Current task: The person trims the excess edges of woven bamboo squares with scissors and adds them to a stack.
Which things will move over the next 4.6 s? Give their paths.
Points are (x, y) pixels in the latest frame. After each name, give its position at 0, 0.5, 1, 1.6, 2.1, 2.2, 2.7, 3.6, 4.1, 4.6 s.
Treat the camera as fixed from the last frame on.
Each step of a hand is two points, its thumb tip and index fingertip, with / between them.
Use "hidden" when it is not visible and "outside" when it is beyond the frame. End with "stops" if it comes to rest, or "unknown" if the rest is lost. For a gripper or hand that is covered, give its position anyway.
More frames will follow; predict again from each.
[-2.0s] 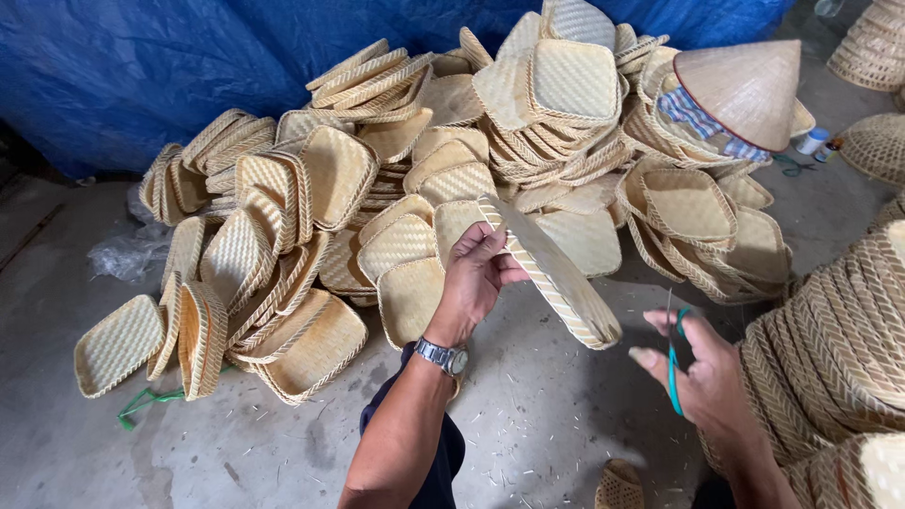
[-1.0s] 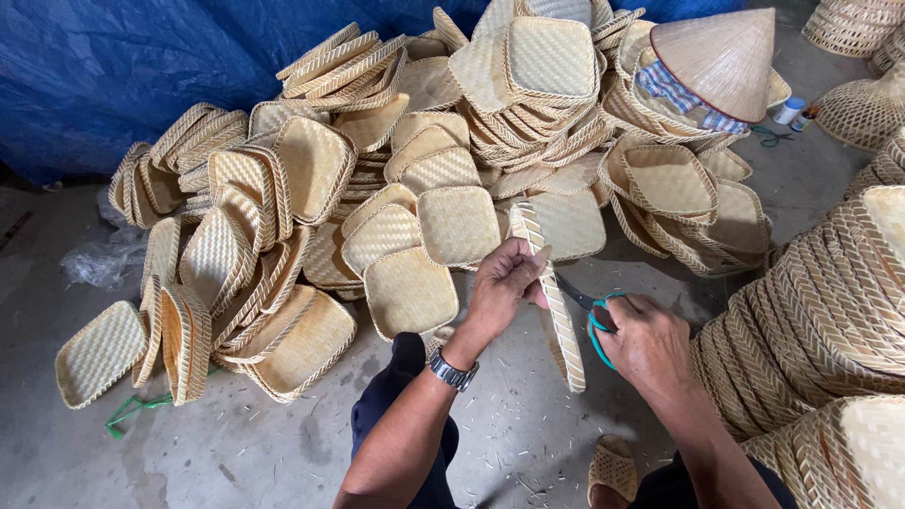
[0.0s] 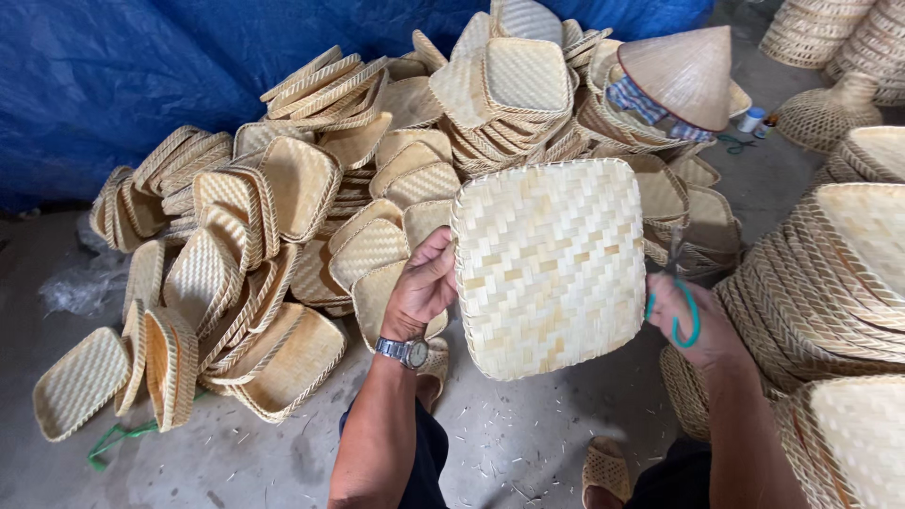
teal-handled scissors: (674, 290) (678, 294) (684, 296) (677, 292) (672, 291) (677, 297) (684, 304) outside outside outside
square woven bamboo tray: (549, 269) (545, 246) (540, 245) (531, 220) (530, 213) (531, 210) (567, 261) outside outside outside
left hand: (449, 248)/(463, 233) (445, 235)/(461, 221) (438, 228)/(455, 218) (431, 226)/(444, 219) (430, 228)/(442, 215) (439, 227)/(450, 223) (567, 335)/(583, 315) (592, 337)/(610, 307) (589, 349)/(600, 324) (588, 348)/(599, 325)
right hand: (658, 283)/(641, 285) (639, 299)/(646, 285) (648, 306)/(652, 289) (641, 296)/(636, 285) (640, 289)/(636, 281) (648, 281)/(643, 280) (666, 273)/(660, 294) outside outside outside

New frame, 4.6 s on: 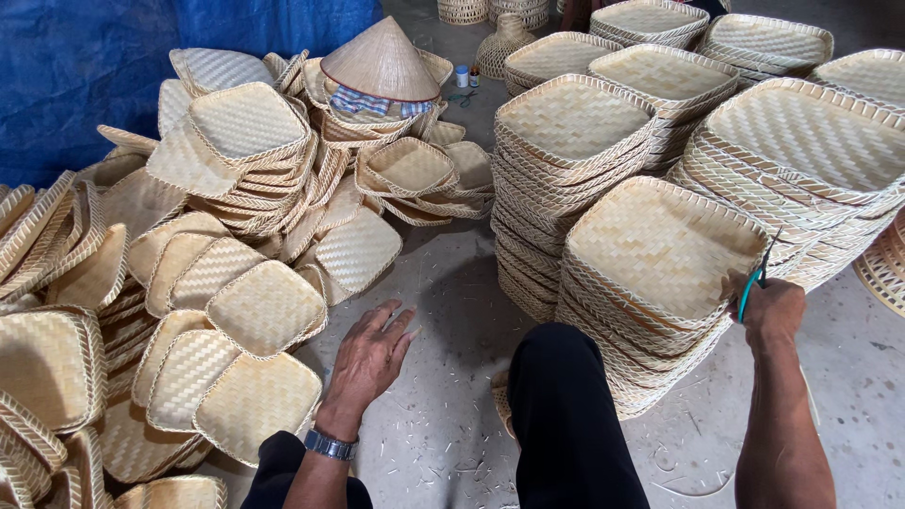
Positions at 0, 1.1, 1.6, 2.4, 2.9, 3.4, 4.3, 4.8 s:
teal-handled scissors: (756, 280) (522, 280) (480, 320) (519, 333) (490, 317) (481, 303) (493, 246) (506, 254)
square woven bamboo tray: (667, 250) (640, 268) stops
square woven bamboo tray: (257, 406) (257, 406) (257, 406) (246, 450) (249, 424) (327, 321) (388, 212) (400, 250)
left hand: (412, 335)/(410, 309) (387, 338)/(386, 314) (320, 371)/(310, 363) (287, 459)/(284, 455) (294, 404)/(287, 396) (350, 336)/(347, 324) (291, 290)/(302, 269) (254, 294)/(270, 270)
right hand: (731, 273)/(738, 300) (519, 276)/(529, 273) (475, 319)/(493, 317) (518, 353)/(535, 334) (489, 329)/(503, 316) (466, 304)/(494, 304) (469, 244)/(461, 240) (481, 258)/(479, 262)

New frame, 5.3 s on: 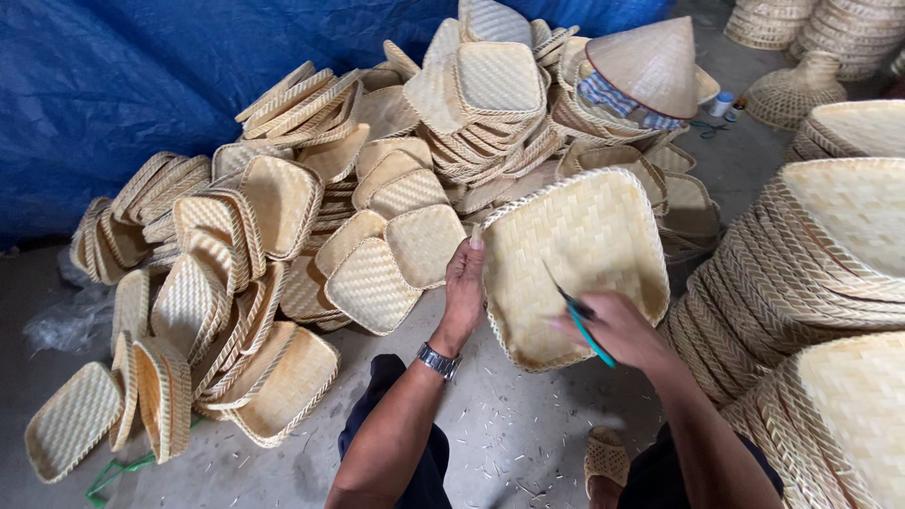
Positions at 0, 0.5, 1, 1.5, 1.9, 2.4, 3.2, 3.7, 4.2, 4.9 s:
teal-handled scissors: (577, 311) (580, 277) (560, 287) (537, 322) (681, 268) (644, 294) (644, 297) (641, 294) (663, 291) (657, 304)
square woven bamboo tray: (574, 269) (580, 288) (571, 272) (559, 268) (562, 301) (537, 314) (548, 323) (547, 316) (550, 304) (531, 293)
left hand: (477, 243)/(491, 253) (487, 252)/(500, 262) (474, 249)/(487, 254) (461, 243)/(477, 243) (458, 236)/(463, 229) (504, 255)/(496, 224) (514, 265)/(523, 246) (518, 289)/(535, 272) (458, 247)/(460, 238) (448, 236)/(452, 229)
right hand: (557, 318)/(581, 332) (562, 280)/(566, 283) (542, 298)/(551, 309) (544, 323)/(544, 318) (651, 259)/(658, 261) (615, 287)/(622, 293) (616, 292)/(625, 304) (616, 286)/(627, 308) (637, 274)/(638, 287) (625, 311)/(660, 324)

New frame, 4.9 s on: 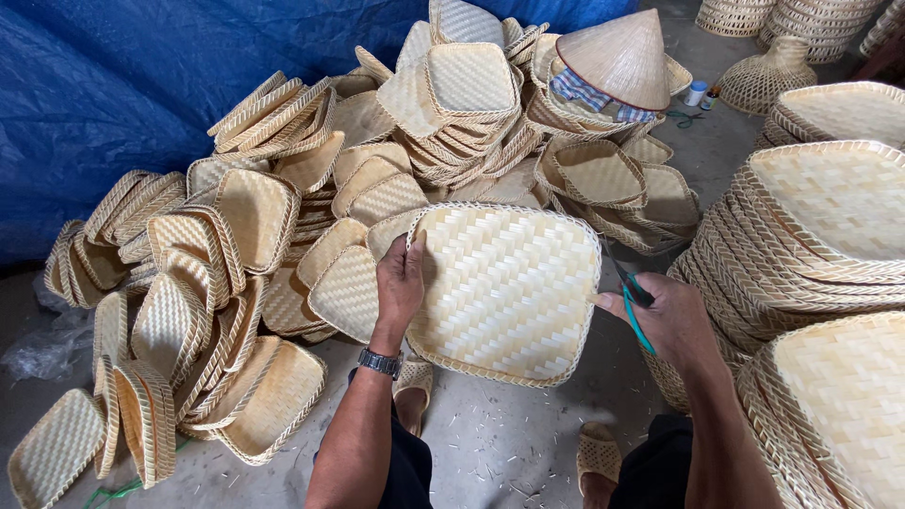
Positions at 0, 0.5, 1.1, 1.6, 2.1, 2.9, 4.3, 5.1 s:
teal-handled scissors: (631, 294) (630, 299) (643, 295) (616, 295) (663, 278) (650, 283) (687, 295) (576, 293)
square woven bamboo tray: (502, 293) (501, 301) (494, 282) (512, 223) (548, 258) (531, 202) (554, 268) (504, 291)
left hand: (420, 241)/(424, 233) (420, 242)/(426, 237) (412, 241)/(421, 238) (424, 250)/(420, 236) (426, 244)/(445, 232) (424, 249)/(436, 234) (481, 295)/(463, 232) (493, 286)/(469, 252)
right hand: (600, 303)/(636, 314) (598, 308)/(629, 318) (612, 300)/(622, 293) (595, 279)/(589, 280) (638, 269)/(631, 264) (623, 270)/(621, 261) (651, 314)/(657, 293) (575, 302)/(598, 291)

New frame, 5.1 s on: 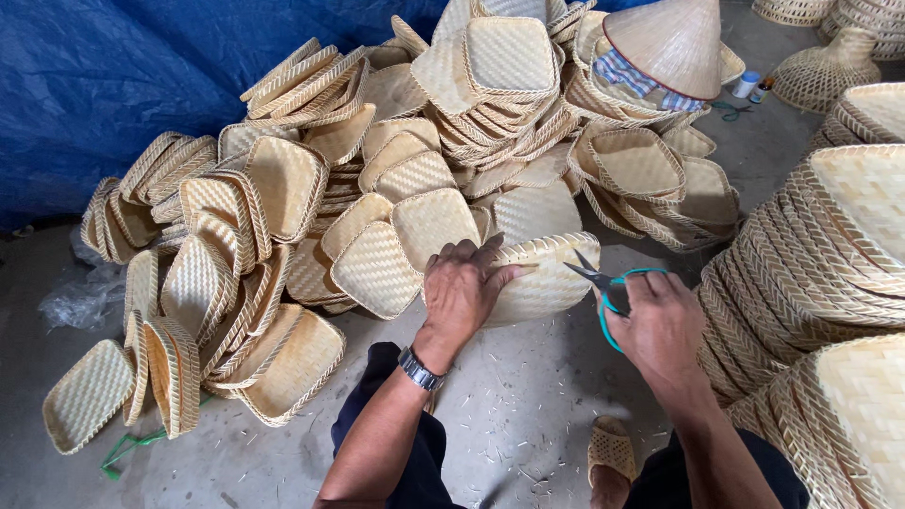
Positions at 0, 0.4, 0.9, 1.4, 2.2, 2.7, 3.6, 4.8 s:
teal-handled scissors: (605, 287) (594, 287) (592, 293) (664, 298) (662, 280) (687, 286) outside outside
square woven bamboo tray: (530, 280) (528, 298) (525, 301) (534, 218) (539, 202) (542, 215) (794, 287) outside
left hand: (520, 274)/(497, 237) (525, 282)/(502, 245) (521, 282)/(499, 246) (436, 220)/(442, 210) (431, 223)/(448, 212) (494, 253)/(488, 244) (562, 296)/(571, 255) (561, 314)/(573, 286)
right hand: (603, 296)/(629, 287) (597, 291)/(619, 294) (595, 296)/(615, 297) (640, 271)/(631, 272) (625, 276)/(625, 264) (672, 254)/(658, 262) (892, 359)/(890, 385) outside

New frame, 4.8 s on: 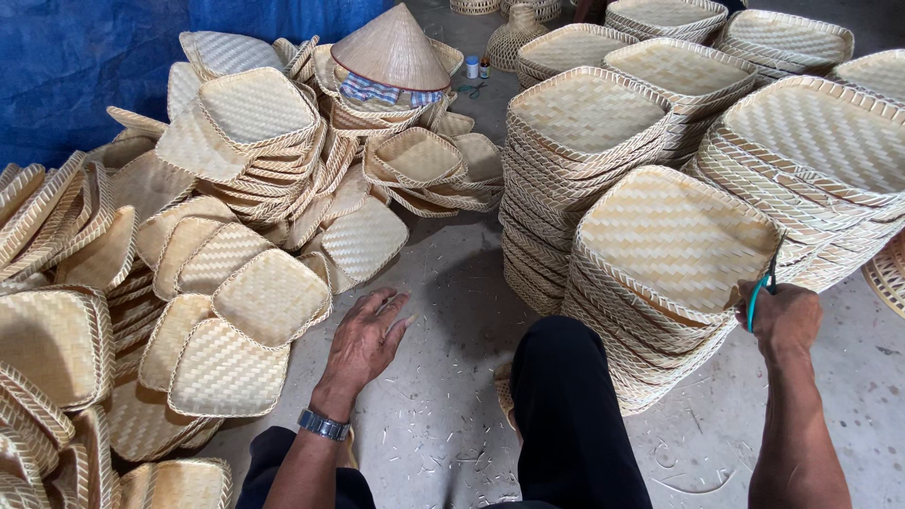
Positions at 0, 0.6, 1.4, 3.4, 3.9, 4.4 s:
teal-handled scissors: (764, 286) (763, 294) (607, 255) hidden hidden (505, 344)
square woven bamboo tray: (191, 485) (191, 485) (191, 485) outside (243, 452) (190, 375)
left hand: (407, 321)/(405, 292) (406, 323)/(404, 295) (400, 330)/(397, 304) outside outside/(241, 495) (177, 386)/(128, 387)
right hand: (743, 284)/(749, 306) (736, 290)/(762, 311) (598, 265)/(619, 256) unknown

